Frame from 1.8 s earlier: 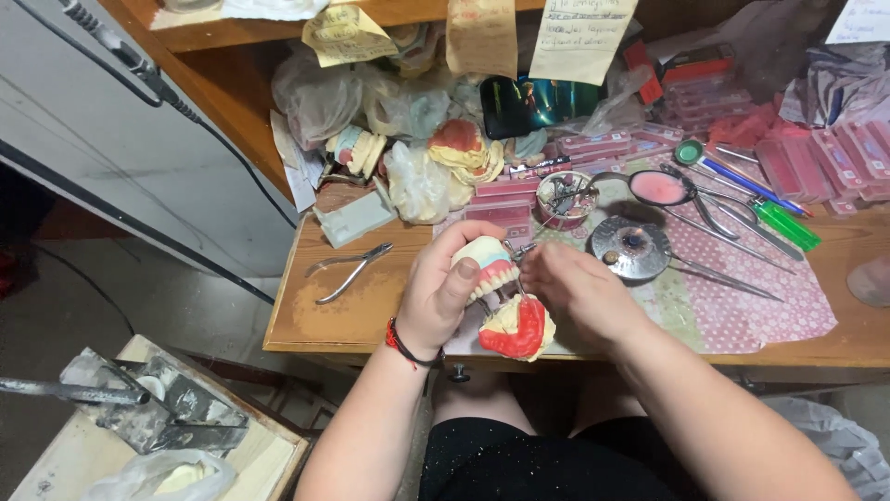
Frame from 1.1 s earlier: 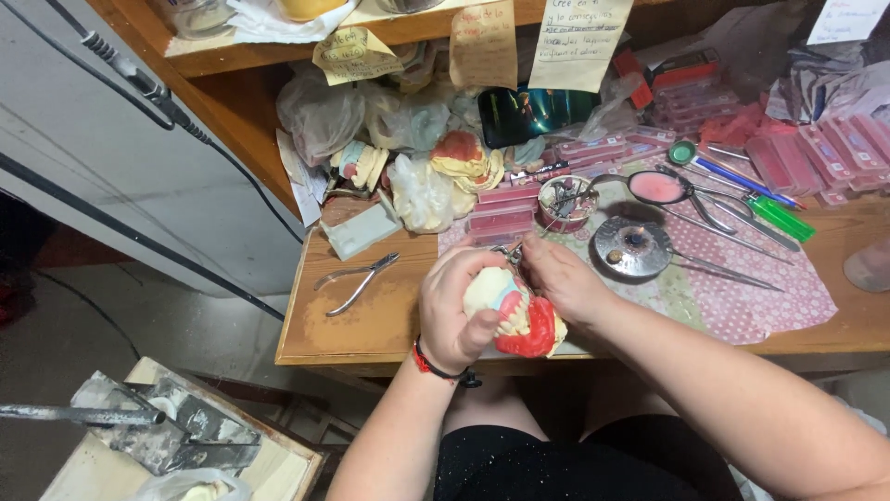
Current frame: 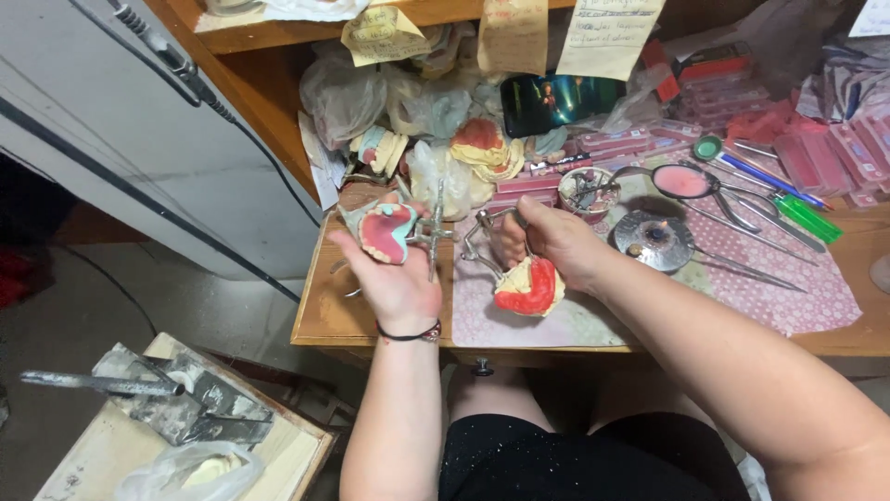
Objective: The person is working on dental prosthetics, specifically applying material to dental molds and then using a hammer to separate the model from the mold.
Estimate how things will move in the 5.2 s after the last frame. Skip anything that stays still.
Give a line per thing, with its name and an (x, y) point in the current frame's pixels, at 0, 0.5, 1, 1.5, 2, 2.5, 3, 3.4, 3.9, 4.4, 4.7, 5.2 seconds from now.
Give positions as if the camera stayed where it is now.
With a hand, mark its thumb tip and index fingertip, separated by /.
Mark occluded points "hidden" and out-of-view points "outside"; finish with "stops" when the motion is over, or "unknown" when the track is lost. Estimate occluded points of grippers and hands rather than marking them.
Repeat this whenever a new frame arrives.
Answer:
blue and white plaster dental cast: (394, 227) (406, 250) (507, 284) (565, 311) (660, 350) (688, 375) (680, 498) (576, 480) (553, 498) outside outside outside
pink wax denture with teeth: (381, 234) (383, 260) (476, 287) (534, 321) (406, 289) (417, 288) stops
metal articulator upper arm: (432, 231) (439, 284) (534, 326) (615, 341) (710, 340) (767, 392) (727, 495) (588, 444) (546, 454) (549, 490) outside (637, 493)
articulator base with red wax dental model: (527, 287) (503, 281) stops
wooden drawer: hidden hidden hidden hidden hidden (736, 376) (736, 376) (787, 390) (817, 483) stops
metal hammer: hidden hidden hidden hidden hidden hidden hidden hidden (745, 445) (742, 447) (776, 433) outside
left hand: (328, 236)/(394, 205) (392, 253)/(388, 233) (479, 278)/(484, 249) (535, 321)/(532, 297) (402, 294)/(399, 294) (596, 380)/(596, 362) outside/(709, 465) outside/(591, 449) outside/(560, 459) outside/(549, 483) outside/(557, 500) outside/(617, 466)
right hand: (518, 195)/(517, 238) (514, 212)/(504, 201) (536, 320)/(505, 273) (600, 334)/(583, 303) (711, 361)/(705, 327) (742, 384)/(713, 366) (792, 420)/(746, 432) (791, 445)/(770, 422) outside (702, 455)/(734, 425) (756, 445)/(757, 399) outside

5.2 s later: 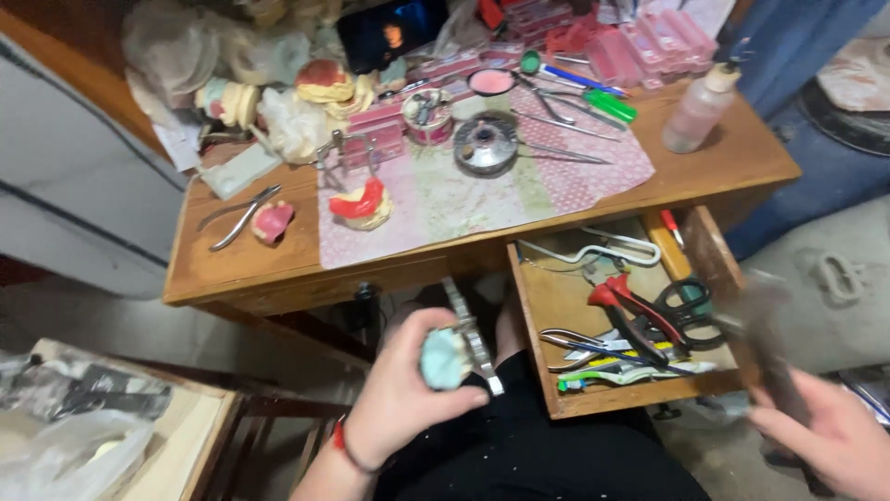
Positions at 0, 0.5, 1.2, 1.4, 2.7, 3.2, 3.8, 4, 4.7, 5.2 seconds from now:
blue and white plaster dental cast: (445, 358) (589, 314) (764, 287) hidden hidden (832, 307) (826, 270) (837, 268) (565, 209) (542, 225)
metal articulator upper arm: (473, 341) (634, 319) (787, 325) (802, 332) (831, 333) (856, 349) (871, 351) (839, 361) (615, 194) (585, 183)
wooden drawer: (626, 313) (618, 270) (605, 237) stops
metal hammer: (776, 369) (739, 302) (871, 360) outside outside outside outside outside (647, 113) (607, 100)
left hand: (486, 395)/(458, 326) (588, 340)/(612, 285) (736, 324)/(767, 293) (752, 323)/(796, 295) (774, 307)/(824, 302) (830, 352)/(865, 307) (816, 223)/(864, 277) (839, 237)/(866, 275) (596, 222)/(584, 197) (565, 252)/(556, 210)
right hand: (749, 413)/(756, 411) (699, 336)/(681, 323) (879, 409)/(879, 431) outside/(887, 440) outside (868, 353)/outside outside (877, 370)/(886, 378) (633, 177)/(647, 175) (606, 138)/(636, 146)

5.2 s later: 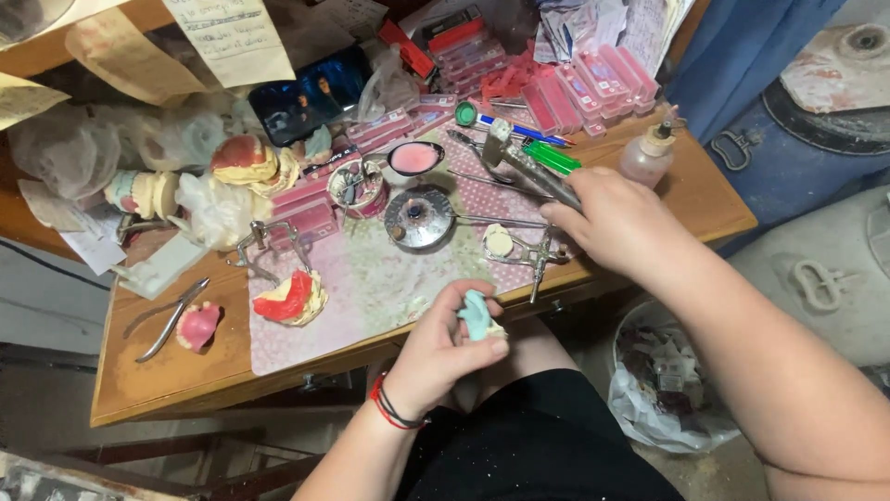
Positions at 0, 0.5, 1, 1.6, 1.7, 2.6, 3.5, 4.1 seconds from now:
blue and white plaster dental cast: (478, 316) (713, 321) (768, 327) (751, 324) (754, 327) (792, 362) (751, 341) (733, 335)
metal hammer: (535, 174) (810, 395) (816, 400) (801, 392) (745, 379) (868, 380) (765, 383) (768, 384)
left hand: (504, 348)/(494, 294) (728, 331)/(727, 317) (780, 294)/(771, 324) (749, 296)/(747, 326) (758, 296)/(755, 325) (809, 314)/(791, 368) (772, 310)/(762, 334) (751, 307)/(736, 326)
right hand: (543, 207)/(577, 208) (770, 426)/(787, 438) (821, 437)/(783, 427) (793, 427)/(772, 429) (739, 411)/(751, 404) (800, 360)/(826, 365) (769, 415)/(763, 431) (768, 419)/(776, 412)

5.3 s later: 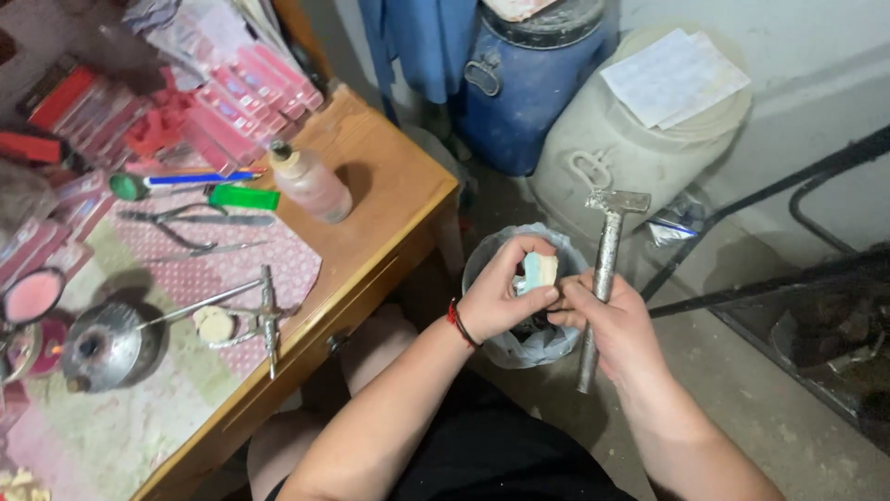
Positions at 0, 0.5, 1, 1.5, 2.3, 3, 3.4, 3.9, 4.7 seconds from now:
blue and white plaster dental cast: (537, 273) (553, 273) (543, 245) (552, 232) (546, 229) (549, 229) (547, 226) (547, 239) (527, 259)
metal hammer: (602, 276) (612, 254) (581, 274) (621, 269) (635, 255) (582, 257) (631, 250) (625, 239) (572, 271)
left hand: (560, 287)/(551, 245) (545, 244)/(552, 227) (536, 212)/(546, 239) (541, 200)/(551, 226) (528, 202)/(540, 216) (530, 205)/(544, 232) (530, 207)/(554, 240) (539, 208)/(565, 229) (512, 228)/(553, 196)
right hand: (568, 284)/(575, 290) (559, 285)/(585, 277) (604, 307)/(587, 319) (614, 303)/(616, 298) (629, 293)/(624, 294) (591, 296)/(590, 300) (620, 287)/(620, 281) (575, 284)/(610, 280) (517, 287)/(568, 266)

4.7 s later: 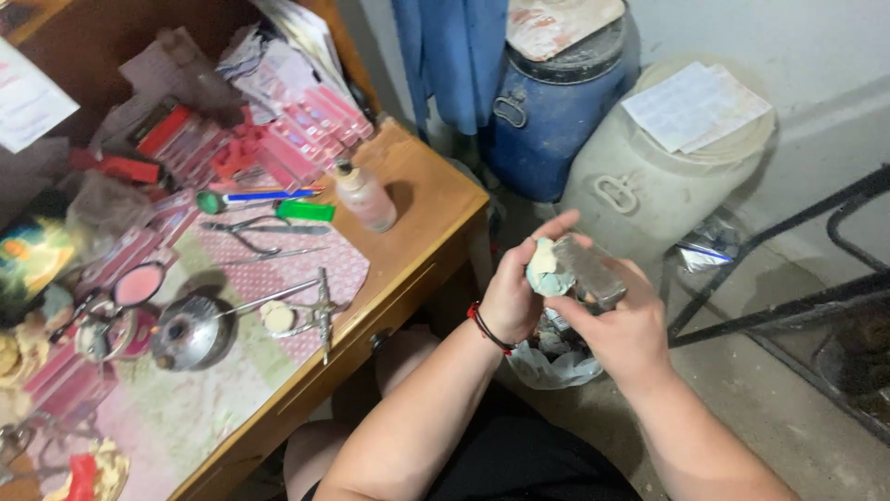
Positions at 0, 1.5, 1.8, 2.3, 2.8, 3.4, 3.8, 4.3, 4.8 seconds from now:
blue and white plaster dental cast: (549, 269) (274, 453) (250, 474) (242, 488) (203, 492) (204, 474) (355, 417) (423, 365) (444, 344)
metal hammer: (591, 278) (326, 388) (301, 404) (300, 405) (328, 396) (367, 360) (414, 364) (490, 326) (489, 337)
left hand: (536, 241)/(573, 213) (278, 481)/(218, 444) outside/(190, 467) (231, 490)/(202, 485) outside/(176, 473) outside/(231, 422) (349, 442)/(338, 402) (431, 420)/(414, 348) (427, 339)/(444, 299)
right hand: (541, 294)/(588, 274) (306, 434)/(335, 420) (285, 449)/(312, 436) (270, 488)/(302, 446) (287, 476)/(310, 458) (340, 415)/(360, 409) (390, 437)/(419, 405) (437, 384)/(470, 371) (443, 373)/(471, 378)

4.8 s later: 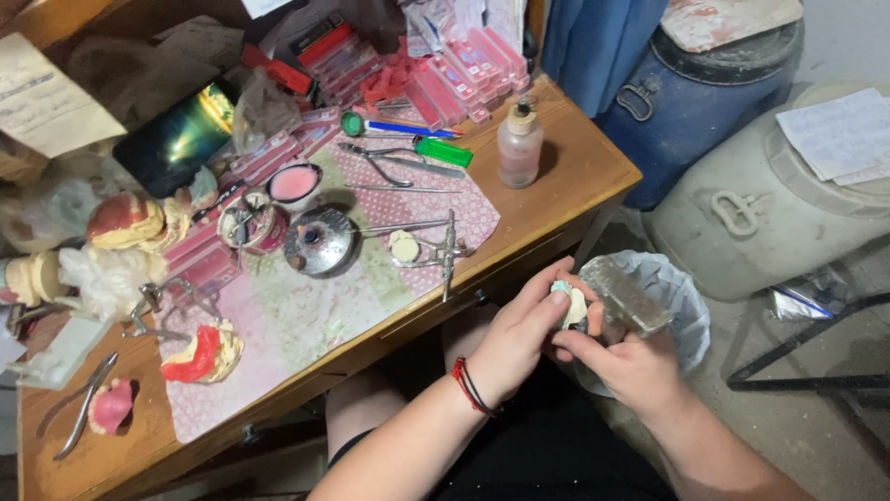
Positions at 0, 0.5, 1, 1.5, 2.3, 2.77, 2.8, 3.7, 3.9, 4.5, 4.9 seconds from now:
blue and white plaster dental cast: (569, 305) (603, 292) (597, 292) (627, 275) (660, 273) (665, 298) (663, 299) (296, 304) (295, 298) (289, 305) (289, 305)
metal hammer: (620, 309) (673, 289) (668, 283) (686, 304) (735, 305) (739, 280) (732, 279) (749, 315) (743, 304) (804, 307) (799, 303)
small blue and white plaster fragment: hidden hidden hidden hidden hidden hidden hidden (694, 285) (680, 282) (692, 312) (714, 298)
left hand: (564, 293)/(572, 261) (609, 276)/(618, 266) (598, 285)/(608, 273) (626, 260)/(638, 267) (641, 235)/(686, 272) (666, 272)/(682, 282) (668, 273)/(680, 283) (305, 308)/(285, 291) (307, 305)/(280, 289) (685, 308)/(679, 291) (715, 317)/(704, 281)
right hand: (558, 333)/(590, 346) (591, 315)/(628, 324) (577, 321)/(619, 321) (681, 338)/(683, 337) (707, 345)/(707, 337) (674, 309)/(710, 303) (673, 310)/(707, 305) (710, 297)/(745, 292) (695, 291)/(733, 286) (700, 326)/(756, 326) (729, 314)/(764, 322)

